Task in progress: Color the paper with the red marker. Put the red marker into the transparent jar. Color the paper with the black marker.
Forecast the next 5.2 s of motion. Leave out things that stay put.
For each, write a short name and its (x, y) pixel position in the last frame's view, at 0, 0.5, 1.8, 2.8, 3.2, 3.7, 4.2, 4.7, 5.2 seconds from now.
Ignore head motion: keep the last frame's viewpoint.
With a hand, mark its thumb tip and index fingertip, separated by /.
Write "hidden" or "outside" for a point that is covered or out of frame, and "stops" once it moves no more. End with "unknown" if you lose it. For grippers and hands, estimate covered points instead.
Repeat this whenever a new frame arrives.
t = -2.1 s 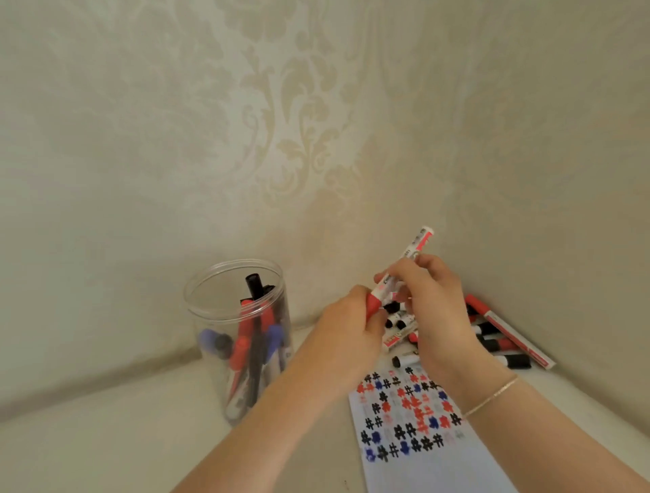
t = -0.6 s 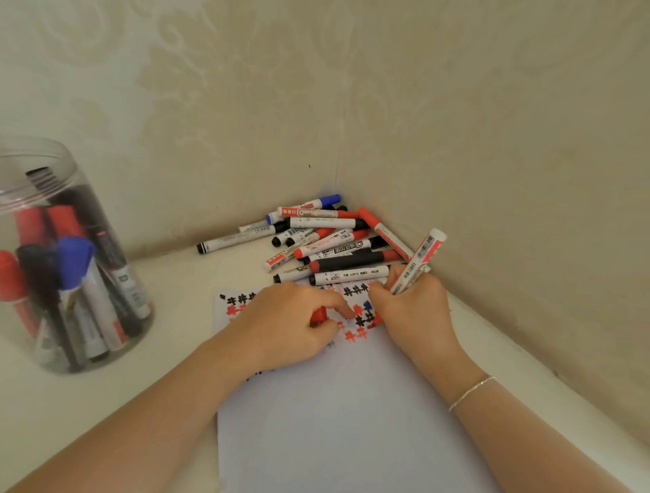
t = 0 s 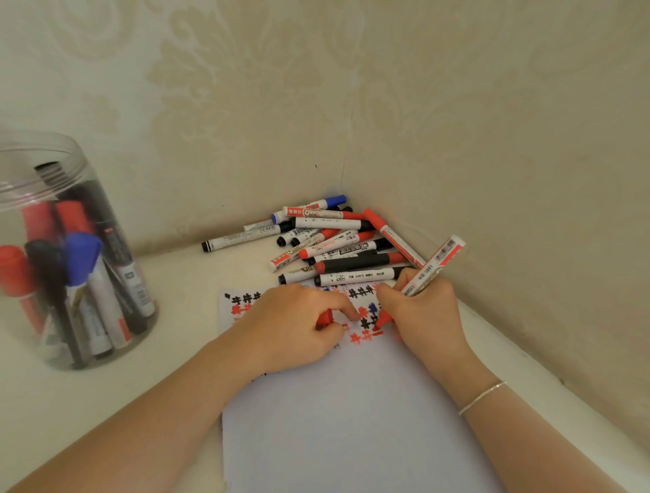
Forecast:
white marker with red cap: (421, 280) (419, 276) (357, 290) outside outside (5, 172) outside outside hidden
white marker with black cap and striped end: (246, 237) (246, 237) (246, 237) (246, 237) (212, 263) (215, 182) (215, 202) (214, 189) (325, 204)
left hand: (337, 315)/(364, 311) (338, 317)/(362, 304) (354, 271)/(348, 297) outside outside (55, 136)/(55, 137) outside (31, 80)/(16, 95) (300, 235)/(311, 233)
right hand: (384, 288)/(404, 304) (384, 289)/(401, 303) (383, 261)/(382, 273) (229, 208)/(217, 194) (225, 253)/(209, 244) (191, 156)/(197, 151) (188, 176)/(193, 164) (195, 158)/(206, 152) (259, 192)/(284, 204)

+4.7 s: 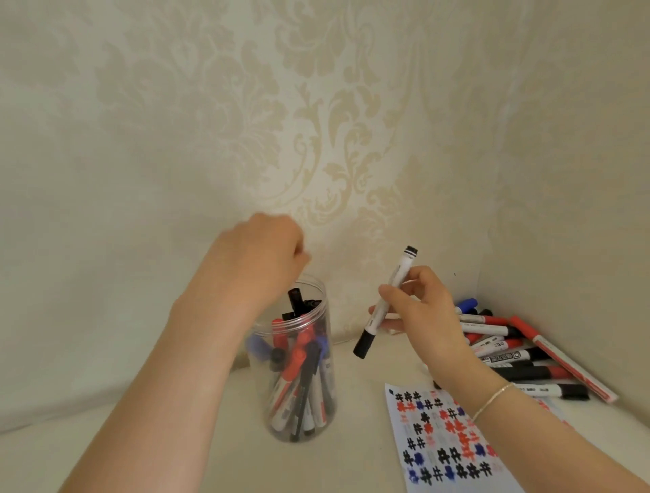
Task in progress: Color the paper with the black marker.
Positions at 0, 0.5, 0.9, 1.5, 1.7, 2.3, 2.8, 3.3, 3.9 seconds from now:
white marker with black cap and striped end: (386, 302) (482, 319) (547, 340) (607, 399) (603, 398) (601, 393) (606, 398) (649, 399) (612, 409)
left hand: (313, 252)/(300, 258) (467, 349)/(477, 347) (484, 380)/(457, 345) (581, 488)/(554, 424) outside/(554, 426) outside/(554, 427) (581, 491)/(551, 427) (536, 438)/(546, 424) (531, 438)/(519, 405)
right hand: (382, 284)/(390, 280) (434, 312)/(456, 323) (517, 321)/(508, 329) (561, 403)/(597, 421) (559, 404)/(595, 422) (566, 404)/(595, 420) (557, 404)/(587, 420) (570, 377)/(610, 408) (587, 379)/(605, 405)

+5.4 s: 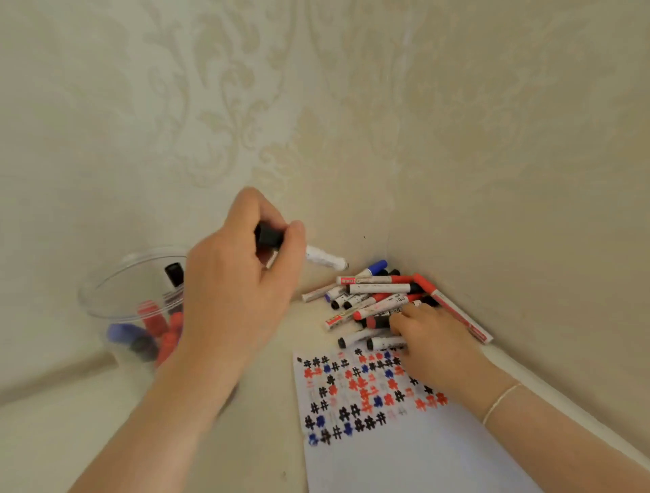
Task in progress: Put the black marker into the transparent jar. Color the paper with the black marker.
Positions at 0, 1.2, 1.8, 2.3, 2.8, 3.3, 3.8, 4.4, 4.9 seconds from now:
white marker with black cap and bold print: (398, 342) (288, 269) (349, 269) (476, 265) (498, 334) (492, 336) (492, 338) (526, 340) (477, 353)
left hand: (302, 218)/(282, 233) (178, 300)/(187, 305) (348, 306)/(337, 311) (374, 355)/(347, 340) (460, 420)/(446, 365) (465, 428)/(446, 367) (465, 428)/(446, 367) (441, 402)/(430, 374) (424, 379)/(422, 389)
right hand: (397, 334)/(386, 321) (274, 276)/(281, 268) (311, 254)/(321, 279) (430, 240)/(421, 279) (459, 345)/(472, 350) (459, 347)/(478, 357) (456, 350)/(476, 361) (459, 323)/(483, 340) (453, 334)/(462, 352)

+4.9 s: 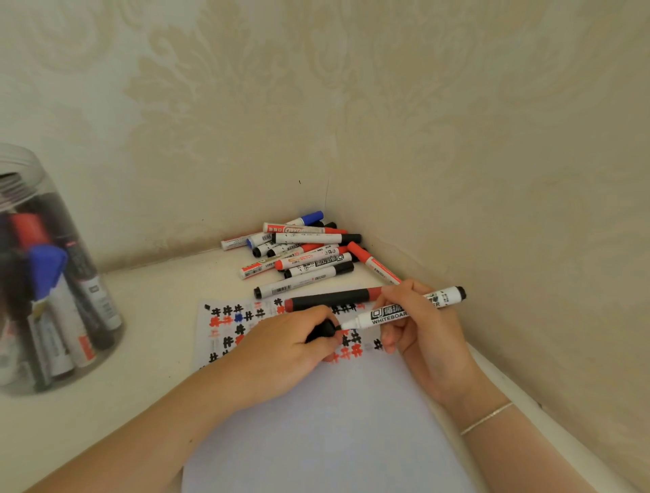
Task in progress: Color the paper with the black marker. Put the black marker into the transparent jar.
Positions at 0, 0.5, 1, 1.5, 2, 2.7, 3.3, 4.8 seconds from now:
white marker with black cap and bold print: (403, 308) (367, 313) (346, 296) outside outside hidden hidden hidden
black-bodied marker with red cap: (337, 299) (337, 299) (337, 299) (332, 298) (129, 199) (251, 170) (281, 214) (436, 292)
left hand: (345, 335)/(343, 344) (356, 322)/(361, 327) (330, 285)/(332, 307) outside outside (245, 233)/(249, 242) (280, 262)/(296, 274) (349, 322)/(391, 318)
right hand: (382, 288)/(388, 307) (392, 278)/(395, 281) (360, 262)/(367, 290) (317, 303)/(316, 285) (144, 220)/(156, 210) (217, 181)/(254, 191) (250, 228)/(263, 246) (399, 300)/(418, 307)

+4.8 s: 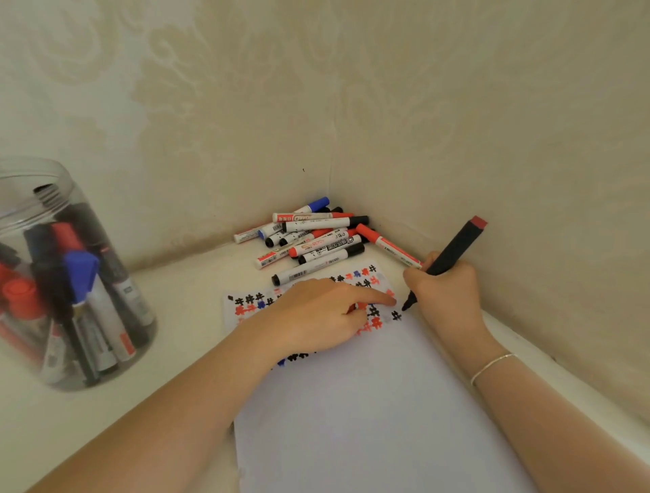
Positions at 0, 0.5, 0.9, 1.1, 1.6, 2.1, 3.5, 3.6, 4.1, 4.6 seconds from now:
black-bodied marker with red cap: (446, 261) (439, 263) (440, 263) (440, 263) (450, 261) (428, 272) (381, 281) (377, 280) (342, 228) (76, 66)
white marker with black cap and small barcode: (318, 264) (318, 264) (318, 264) (318, 264) (318, 264) (318, 264) (318, 264) (318, 264) (318, 264) (301, 271)
left hand: (365, 298)/(404, 292) (364, 296)/(402, 293) (364, 297)/(402, 291) (364, 297)/(402, 291) (370, 299)/(404, 293) (350, 307)/(368, 285) (375, 288)/(381, 279) (367, 258)/(369, 286) (322, 197)/(332, 233) (100, 46)/(13, 10)
right hand: (410, 274)/(429, 279) (405, 278)/(421, 282) (403, 276)/(418, 281) (406, 276)/(420, 281) (407, 269)/(425, 278) (422, 249)/(428, 264) (389, 265)/(394, 274) (377, 263)/(384, 277) (351, 198)/(366, 220) (294, 254)/(291, 248)

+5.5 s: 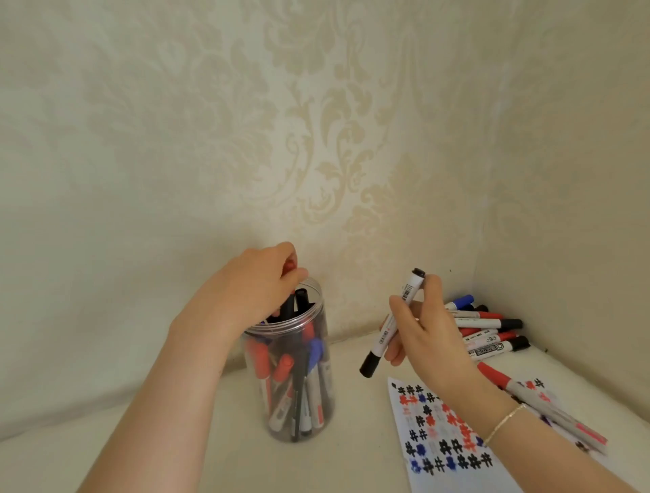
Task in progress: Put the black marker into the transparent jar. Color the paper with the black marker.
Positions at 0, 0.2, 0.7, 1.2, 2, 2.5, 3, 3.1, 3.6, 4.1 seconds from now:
black-bodied marker with red cap: (287, 303) (282, 326) (275, 341) stops
white marker with black cap and small barcode: (393, 322) (397, 326) (464, 320) (457, 316) (464, 326) (479, 329) (472, 333) (470, 332) (464, 336) (463, 339)
left hand: (305, 265)/(293, 276) (284, 292)/(285, 294) (435, 349)/(424, 325) (437, 333)/(447, 335) (446, 356)/(453, 367) (459, 356)/(472, 384) (457, 367)/(463, 383) (450, 362)/(451, 376) (449, 376)/(458, 381) (456, 382)/(466, 401)
right hand: (393, 293)/(402, 293) (386, 315)/(399, 305) (424, 315)/(433, 323) (418, 310)/(445, 321) (415, 324)/(423, 351) (430, 326)/(446, 347) (430, 339)/(443, 352) (429, 329)/(442, 348) (419, 335)/(432, 353) (417, 342)/(420, 356)

